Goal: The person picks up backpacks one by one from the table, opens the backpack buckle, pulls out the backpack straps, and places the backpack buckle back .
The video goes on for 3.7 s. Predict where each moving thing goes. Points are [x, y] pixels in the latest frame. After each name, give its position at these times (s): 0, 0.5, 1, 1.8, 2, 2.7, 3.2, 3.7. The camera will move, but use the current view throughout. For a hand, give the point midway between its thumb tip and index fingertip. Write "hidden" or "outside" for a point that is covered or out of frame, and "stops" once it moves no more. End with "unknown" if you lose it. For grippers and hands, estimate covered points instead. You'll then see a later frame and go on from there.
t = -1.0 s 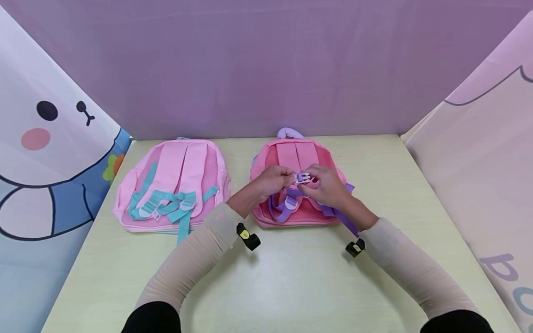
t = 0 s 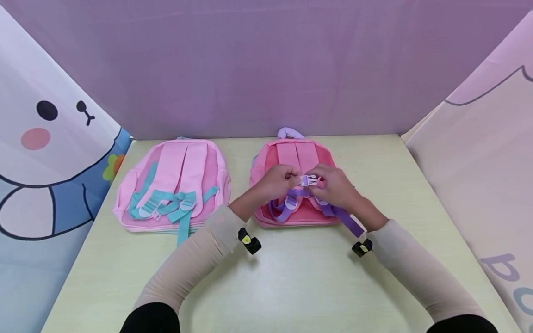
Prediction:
white and lilac backpack strap buckle: [309, 180] [320, 198] [314, 201] [303, 203] [300, 204] hidden hidden hidden
left hand: [300, 179] [312, 194] [309, 197] [302, 198] [301, 199] [304, 201] stops
right hand: [306, 182] [316, 192] [315, 191] [313, 201] [313, 202] stops

